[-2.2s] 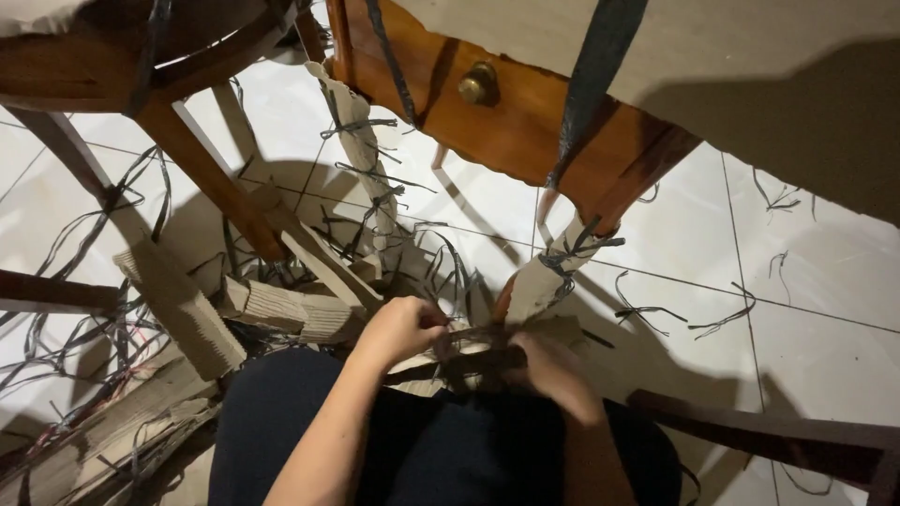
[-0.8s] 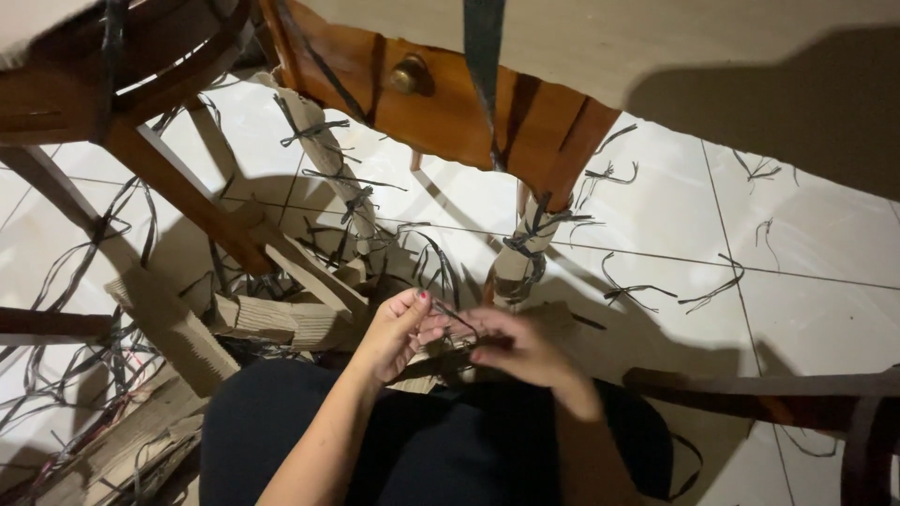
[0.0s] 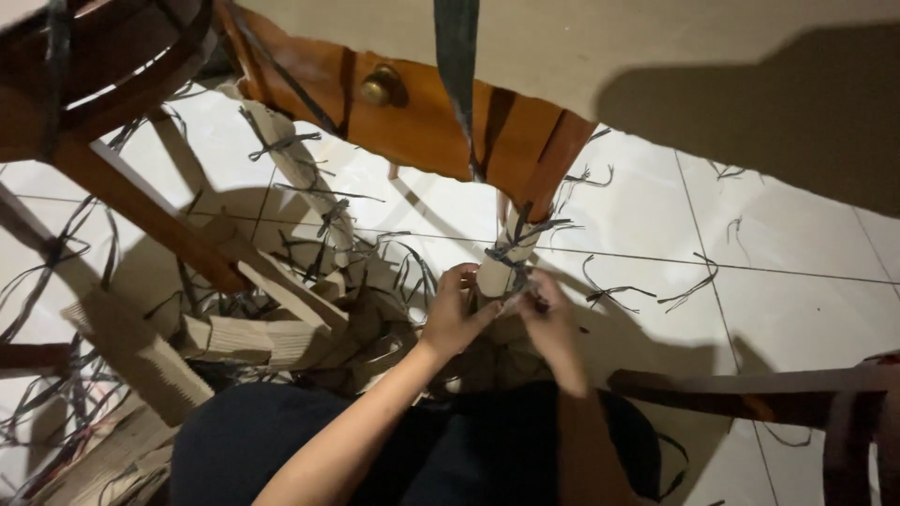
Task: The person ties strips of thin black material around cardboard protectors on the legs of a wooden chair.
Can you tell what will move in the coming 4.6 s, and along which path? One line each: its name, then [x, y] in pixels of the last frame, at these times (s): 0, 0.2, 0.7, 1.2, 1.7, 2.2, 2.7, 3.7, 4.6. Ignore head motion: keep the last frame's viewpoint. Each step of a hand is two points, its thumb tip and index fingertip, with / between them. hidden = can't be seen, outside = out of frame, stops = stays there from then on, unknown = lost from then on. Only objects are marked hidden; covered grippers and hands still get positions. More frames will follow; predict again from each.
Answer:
thin black tie strip: [503, 299] [503, 297] [509, 297] [504, 294] [486, 294] [478, 285] [478, 266] [487, 294] [491, 296]
left hand: [500, 305]/[474, 267] [497, 295]/[478, 275] [492, 284]/[461, 269] [490, 285]/[473, 278] [489, 283]/[488, 284] [491, 278]/[483, 275] [487, 276]/[479, 262] [490, 298]/[487, 287] [481, 297]/[486, 300]
right hand: [512, 299]/[525, 275] [490, 287]/[501, 281] [528, 279]/[539, 271] [538, 270]/[529, 274] [505, 294]/[507, 286] [482, 283]/[496, 280] [477, 273]/[490, 256] [498, 321]/[486, 322] [508, 303]/[504, 297]

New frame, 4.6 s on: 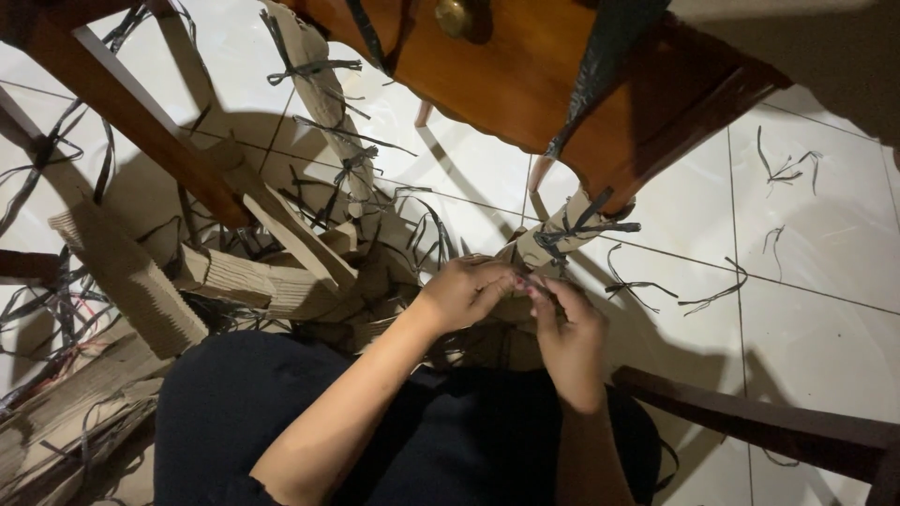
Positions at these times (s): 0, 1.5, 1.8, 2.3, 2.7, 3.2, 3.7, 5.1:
thin black tie strip: [523, 281] [505, 268] [508, 274] [515, 262] [524, 273] [517, 278] [525, 271] [520, 268]
left hand: [513, 280]/[516, 284] [476, 233]/[491, 253] [473, 219]/[481, 236] [469, 211]/[479, 221] [520, 269]/[522, 268] [532, 277]/[529, 260] [525, 284]/[525, 264] [527, 276]/[523, 268]
right hand: [542, 292]/[538, 284] [529, 307]/[521, 306] [513, 313]/[508, 317] [559, 278]/[550, 280] [530, 303]/[529, 316] [482, 314]/[488, 315] [539, 287]/[534, 284] [521, 279]/[529, 275]

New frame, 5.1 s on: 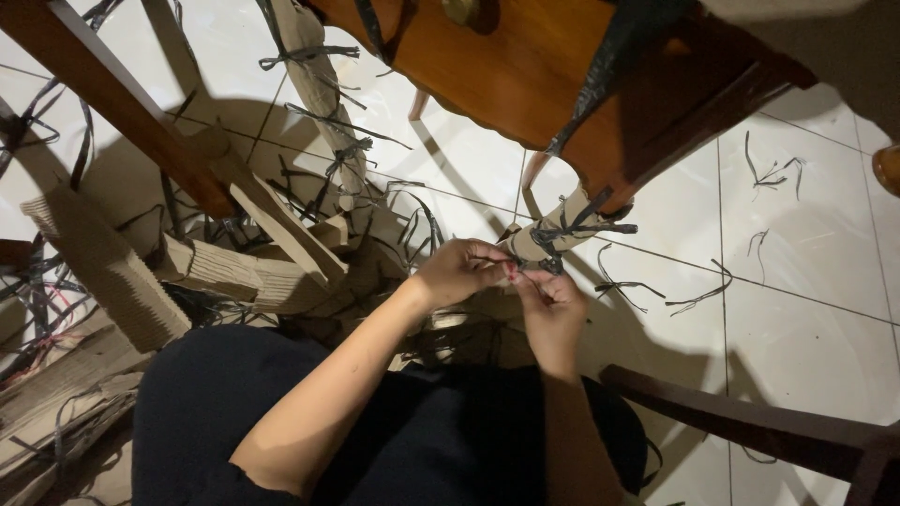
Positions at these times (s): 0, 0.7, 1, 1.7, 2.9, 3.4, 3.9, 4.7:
left hand: [521, 273]/[517, 264] [510, 278]/[511, 268] [513, 284]/[516, 277] [515, 284]/[513, 278] [516, 272]/[513, 264] [500, 255]/[494, 250] [498, 295]/[487, 275] [481, 281]/[489, 279]
right hand: [515, 276]/[523, 272] [521, 273]/[525, 267] [521, 277]/[523, 269] [521, 275]/[531, 275] [535, 281]/[547, 284] [578, 272]/[586, 272] [498, 292]/[522, 279] [500, 297]/[524, 267]

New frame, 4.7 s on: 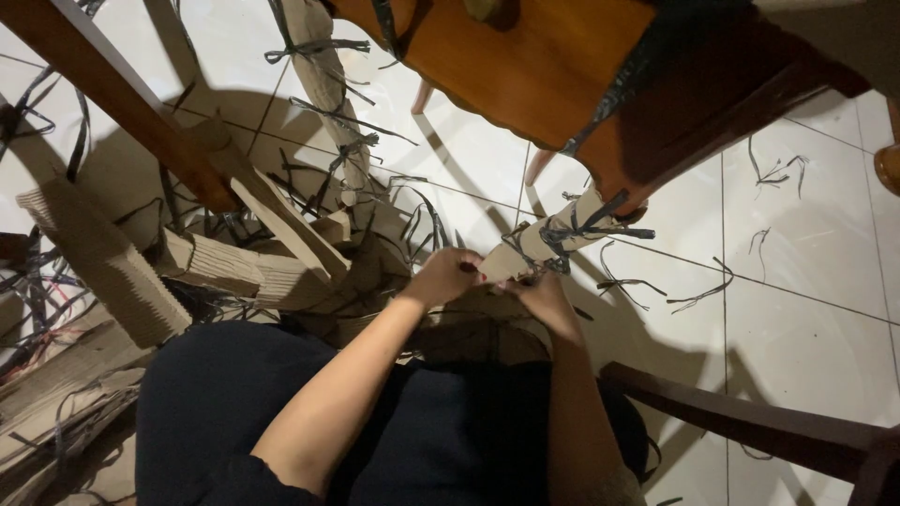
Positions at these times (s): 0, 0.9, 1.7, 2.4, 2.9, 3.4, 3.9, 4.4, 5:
thin black tie strip: hidden hidden hidden [425, 278] [436, 272] [416, 265] [451, 260] [453, 273] [485, 296]
left hand: [481, 275]/[489, 273] [474, 325]/[466, 303] [457, 342]/[474, 315] [462, 405]/[448, 381] [446, 378]/[439, 372] [441, 228]/[422, 256] [435, 262]/[452, 259] [443, 280]/[451, 285] [431, 314]/[429, 313]
right hand: [500, 291]/[523, 262] [506, 287]/[511, 293] [450, 311]/[452, 299] [429, 290]/[424, 271] [427, 282]/[425, 262] [420, 308]/[408, 280] [469, 264]/[467, 252] [465, 260]/[460, 261] [549, 295]/[549, 311]

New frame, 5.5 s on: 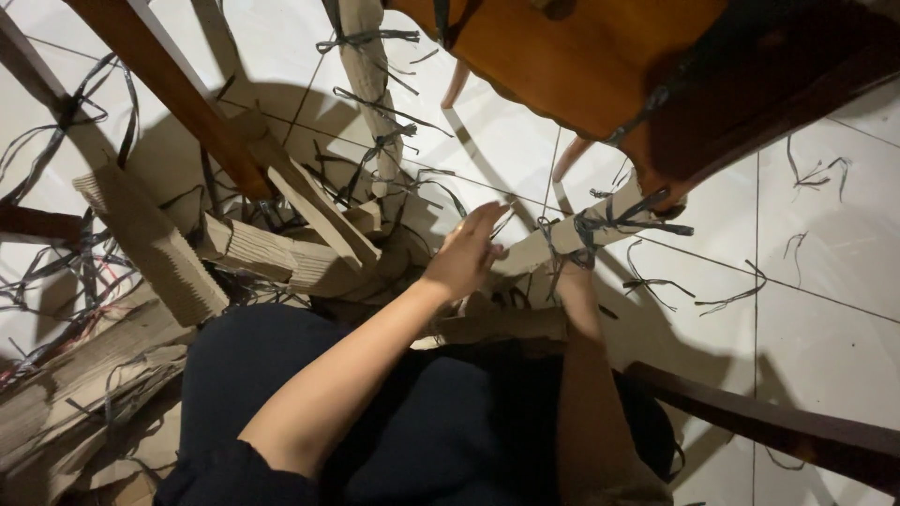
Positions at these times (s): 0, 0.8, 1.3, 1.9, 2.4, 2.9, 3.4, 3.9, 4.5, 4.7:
thin black tie strip: [506, 225] [523, 272] [534, 277] [528, 287] [526, 287] [520, 289] [522, 289] [525, 294] [498, 282] [495, 278]
left hand: [500, 249]/[507, 209] [514, 273]/[513, 270] [539, 272]/[543, 264] [539, 287]/[535, 274] [528, 289]/[526, 276] [527, 295]/[521, 284] [522, 285]/[522, 279] [525, 289]/[541, 288] [523, 290]/[526, 298] [522, 289]/[524, 292]
right hand: [567, 245]/[559, 247] [560, 268]/[555, 289] [533, 303]/[539, 297] [522, 344]/[512, 329] [532, 303]/[531, 291] [519, 295]/[519, 287] [531, 299]/[524, 293] [536, 310]/[525, 305] [523, 287]/[518, 276] [524, 287]/[516, 284]

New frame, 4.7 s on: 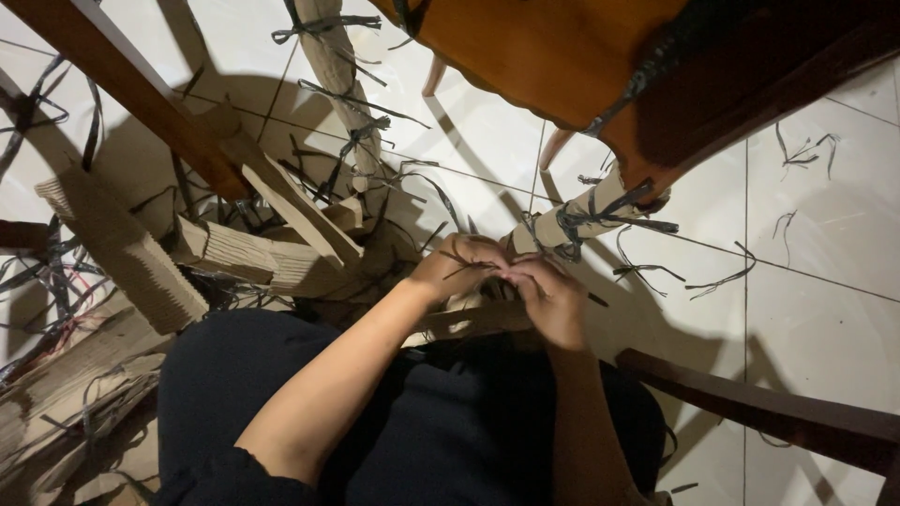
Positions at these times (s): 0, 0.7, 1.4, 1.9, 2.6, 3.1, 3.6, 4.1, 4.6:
thin black tie strip: [482, 264] [504, 254] [507, 264] [506, 266] [499, 262] [507, 253] [516, 266] [516, 273] [514, 266]
left hand: [510, 274]/[513, 277] [510, 246]/[516, 223] [519, 259]/[515, 272] [484, 230]/[493, 244] [477, 211]/[489, 224] [472, 213]/[484, 214] [510, 263]/[504, 270] [524, 263]/[520, 254] [512, 258]/[514, 252]
right hand: [512, 272]/[504, 270] [512, 271]/[500, 262] [503, 277]/[502, 270] [518, 286]/[518, 279] [511, 294]/[501, 286] [540, 260]/[538, 266] [529, 283]/[529, 279] [512, 297]/[509, 289] [524, 287]/[525, 281]

